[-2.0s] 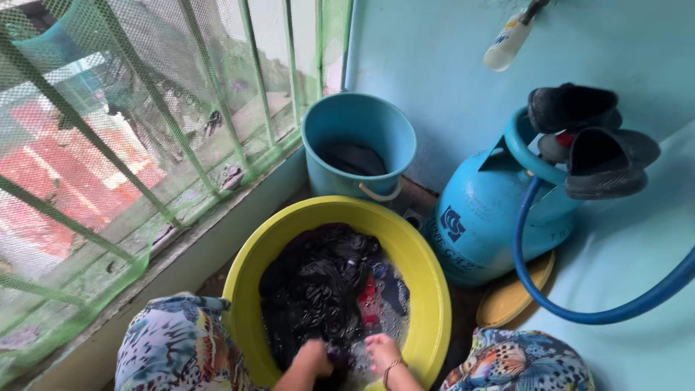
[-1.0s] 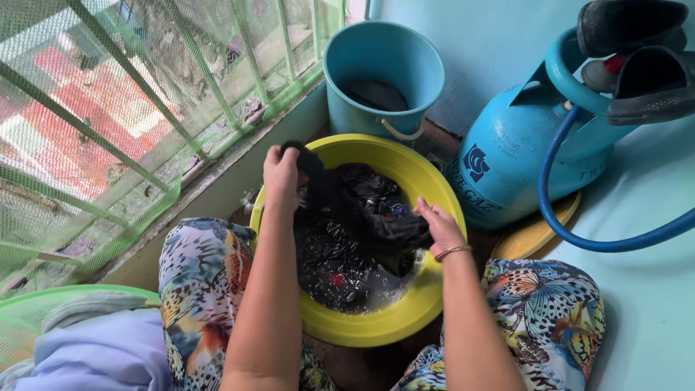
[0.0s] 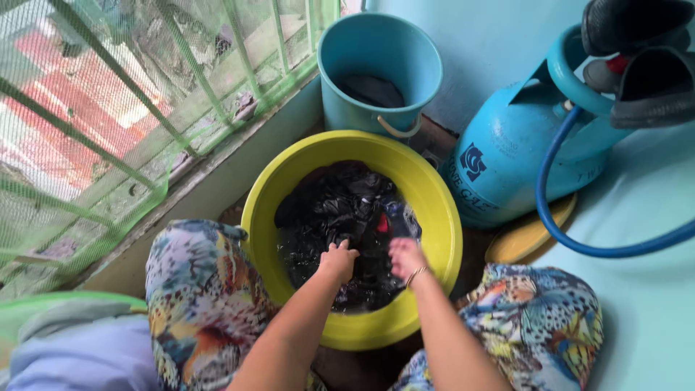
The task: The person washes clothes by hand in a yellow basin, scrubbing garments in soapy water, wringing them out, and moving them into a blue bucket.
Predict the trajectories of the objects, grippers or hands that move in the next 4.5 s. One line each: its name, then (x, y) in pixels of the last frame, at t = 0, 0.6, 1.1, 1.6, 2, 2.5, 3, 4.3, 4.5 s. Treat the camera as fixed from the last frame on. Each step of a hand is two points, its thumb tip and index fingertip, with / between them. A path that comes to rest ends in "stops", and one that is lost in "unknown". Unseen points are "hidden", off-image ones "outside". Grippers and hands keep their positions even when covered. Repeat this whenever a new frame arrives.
small black garment: (367, 266) (367, 286) (387, 247) (391, 240) (417, 176) (354, 254) (362, 196) (369, 224) (374, 235)
left hand: (345, 270)/(358, 254) (350, 300)/(351, 287) (377, 269)/(368, 254) (375, 224)/(365, 219) (361, 124)/(354, 98) (338, 256)/(330, 251) (339, 177)/(335, 166) (343, 225)/(353, 227) (352, 224)/(362, 226)
right hand: (391, 251)/(391, 244) (389, 271)/(388, 267) (405, 237)/(400, 224) (412, 229)/(403, 209) (473, 167)/(475, 136) (382, 274)/(380, 261) (380, 239)/(384, 233) (381, 228)/(378, 207) (401, 210)/(388, 208)

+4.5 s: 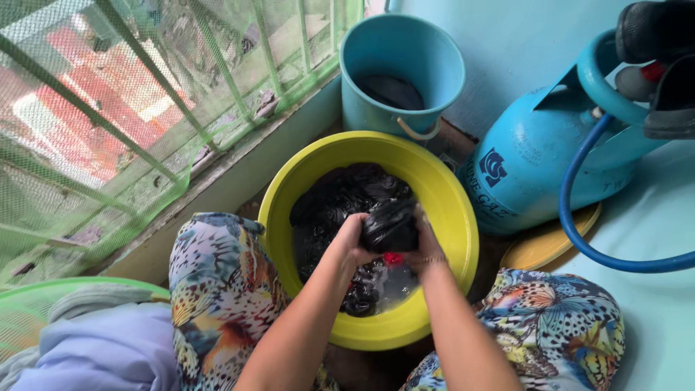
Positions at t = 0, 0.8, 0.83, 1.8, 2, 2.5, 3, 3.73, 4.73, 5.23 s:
small black garment: (390, 227) (395, 224) (395, 225) (416, 240) (415, 244) (414, 245) (380, 203) (391, 91) stops
black garment: hidden hidden hidden hidden hidden hidden hidden (388, 202) (379, 228) (370, 238)
left hand: (369, 215)/(378, 217) (388, 201)/(380, 203) (390, 202)/(381, 203) (423, 240)/(413, 232) (422, 239)/(411, 233) (421, 242)/(411, 236) (358, 181)/(357, 187) (390, 228)/(387, 228) (390, 185)/(387, 180) (334, 213)/(336, 213)
right hand: (419, 203)/(406, 200) (410, 202)/(397, 205) (409, 202)/(396, 207) (409, 213)/(401, 215) (408, 214)/(400, 215) (406, 219)/(400, 219) (404, 188)/(393, 188) (411, 167)/(412, 174) (396, 226)/(390, 225) (405, 217)/(411, 219)

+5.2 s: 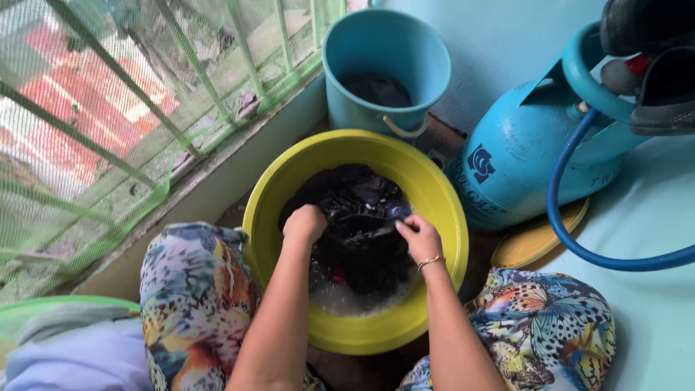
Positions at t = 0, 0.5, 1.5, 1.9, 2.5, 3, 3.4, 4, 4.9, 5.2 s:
black garment: (361, 248) (383, 236) (370, 289) (380, 253) (397, 227) (349, 241) (346, 235) (346, 230) (373, 215) (377, 213)
left hand: (324, 223)/(325, 223) (373, 236)/(349, 231) (383, 292)/(378, 280) (350, 271)/(339, 259) (404, 196)/(405, 188) (336, 211)/(363, 222) (307, 206)/(339, 205) (294, 199)/(351, 190) (349, 198)/(355, 193) (369, 193)/(360, 177)
right hand: (396, 226)/(402, 227) (433, 211)/(438, 203) (385, 257)/(381, 249) (430, 222)/(423, 209) (378, 262)/(380, 229) (349, 251)/(345, 223) (368, 256)/(367, 239) (371, 247)/(352, 241) (404, 203)/(402, 204) (409, 206)/(394, 207)

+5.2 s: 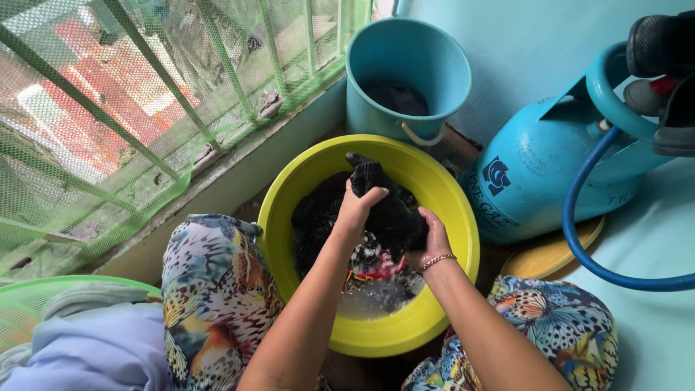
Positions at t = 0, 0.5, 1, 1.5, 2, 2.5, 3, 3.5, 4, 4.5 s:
black garment: (389, 212) (418, 246) (388, 249) (382, 246) (381, 243) (379, 244) (380, 243) (391, 212) (420, 74) (394, 101)
red garment with yellow print: (382, 268) (382, 268) (382, 268) (382, 268) (382, 268) (382, 268) (382, 268) (382, 268) (382, 268) (386, 252)
left hand: (384, 191)/(375, 175) (427, 287)/(436, 272) (405, 297)/(405, 289) (403, 288)/(405, 273) (401, 285)/(400, 272) (398, 284)/(400, 271) (398, 284)/(399, 271) (385, 187)/(361, 164) (416, 30)/(376, 19) (378, 251)/(377, 249)
right hand: (420, 207)/(405, 208) (397, 205)/(400, 213) (376, 216)/(379, 222) (378, 214)/(378, 219) (379, 213)/(381, 220) (380, 213)/(383, 219) (383, 213)/(384, 220) (423, 193)/(411, 194) (454, 59)/(472, 59) (400, 240)/(407, 232)

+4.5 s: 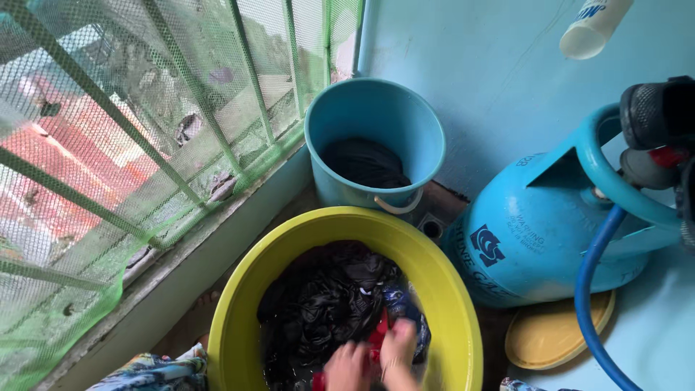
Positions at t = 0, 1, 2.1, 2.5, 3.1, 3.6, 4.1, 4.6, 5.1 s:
red garment with yellow print: (375, 345) (368, 388) outside outside outside outside outside outside outside
left hand: (365, 345)/(364, 342) (389, 362)/(407, 322) (326, 380)/(337, 354) (345, 363)/(335, 351) (345, 384)/(328, 361) (344, 390)/(329, 366) outside/(325, 372) outside/(326, 375) outside
right hand: (390, 322)/(397, 311) (362, 390)/(383, 346) (378, 379)/(362, 370) (394, 378)/(384, 356) (390, 384)/(384, 363) (390, 388)/(385, 366) (387, 389)/(385, 367) outside/(386, 372) (399, 383)/(375, 383)

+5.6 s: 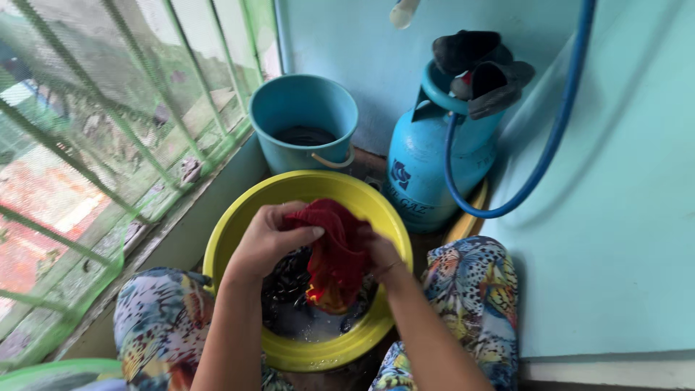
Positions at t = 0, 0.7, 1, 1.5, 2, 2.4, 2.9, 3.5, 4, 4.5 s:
red garment with yellow print: (335, 252) (331, 296) (329, 277) (324, 227) (303, 251) (309, 249) (315, 235) (315, 254) (295, 257) (314, 233)
left hand: (318, 232)/(324, 221) (332, 318)/(324, 307) (334, 245)/(331, 235) (280, 215)/(288, 216) (273, 240)/(308, 233) (279, 235)/(294, 230) (288, 219)/(294, 214) (292, 222)/(305, 215) (274, 222)/(304, 220) (286, 213)/(288, 208)
right hand: (358, 239)/(353, 225) (344, 288)/(339, 282) (343, 245)/(342, 223) (352, 234)/(360, 220) (299, 270)/(306, 246) (327, 258)/(333, 218) (349, 218)/(338, 220) (332, 248)/(312, 250) (295, 314)/(282, 275) (353, 213)/(355, 220)

